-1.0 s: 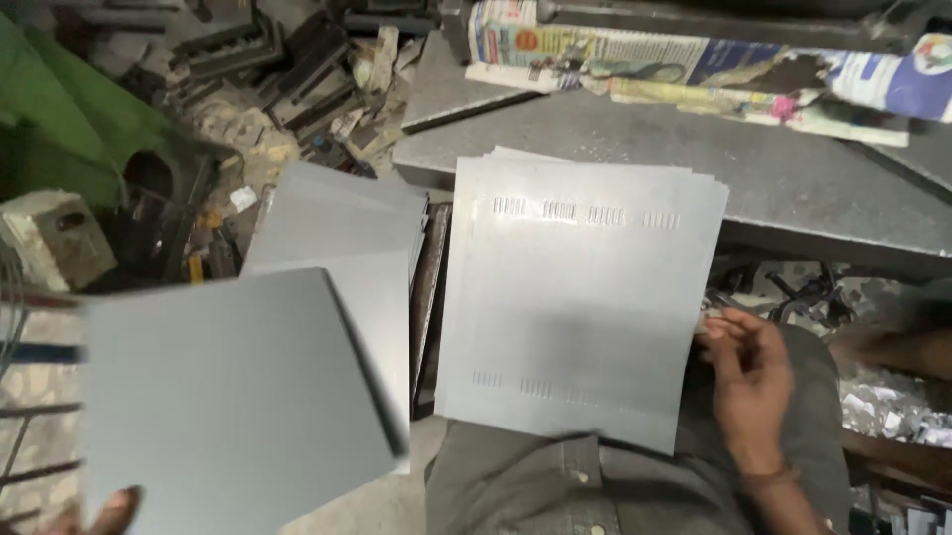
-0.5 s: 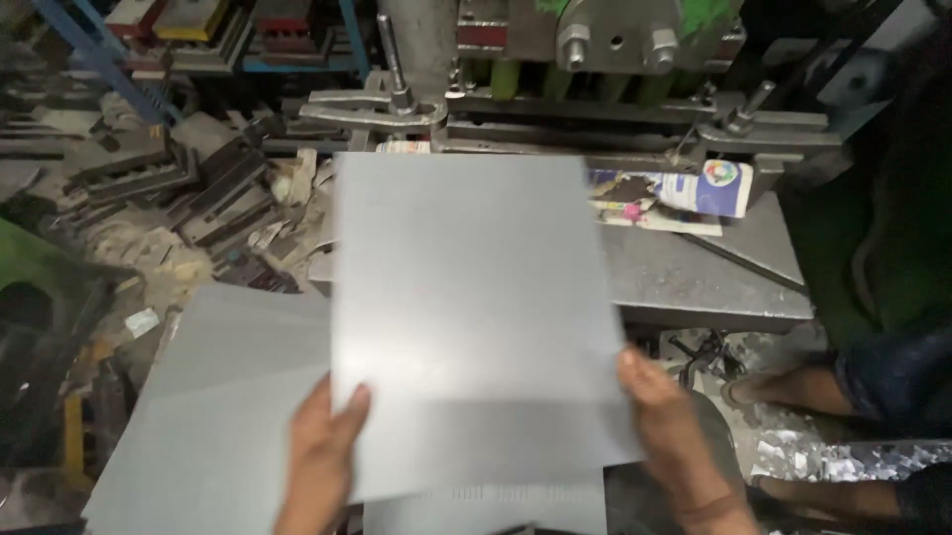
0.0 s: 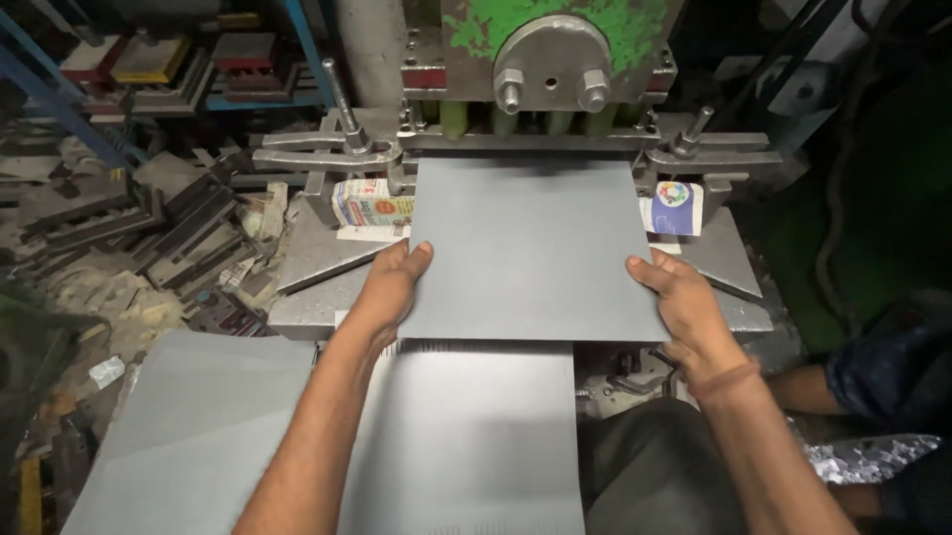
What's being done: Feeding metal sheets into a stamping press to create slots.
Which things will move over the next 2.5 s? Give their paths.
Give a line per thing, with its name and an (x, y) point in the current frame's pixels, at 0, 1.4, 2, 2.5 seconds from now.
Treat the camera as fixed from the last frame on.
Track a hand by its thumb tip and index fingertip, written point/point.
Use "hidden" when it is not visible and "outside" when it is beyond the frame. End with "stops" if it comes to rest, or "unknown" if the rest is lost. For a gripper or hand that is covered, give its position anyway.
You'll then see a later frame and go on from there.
grey metal sheet: (528, 245) (446, 374) (513, 296) (524, 259)
left hand: (427, 246)/(441, 253) (360, 335)/(374, 318) (414, 339)/(416, 336) (418, 261)/(434, 258)
right hand: (633, 266)/(626, 256) (574, 359)/(605, 287) (630, 319)/(617, 326) (632, 256)/(619, 258)

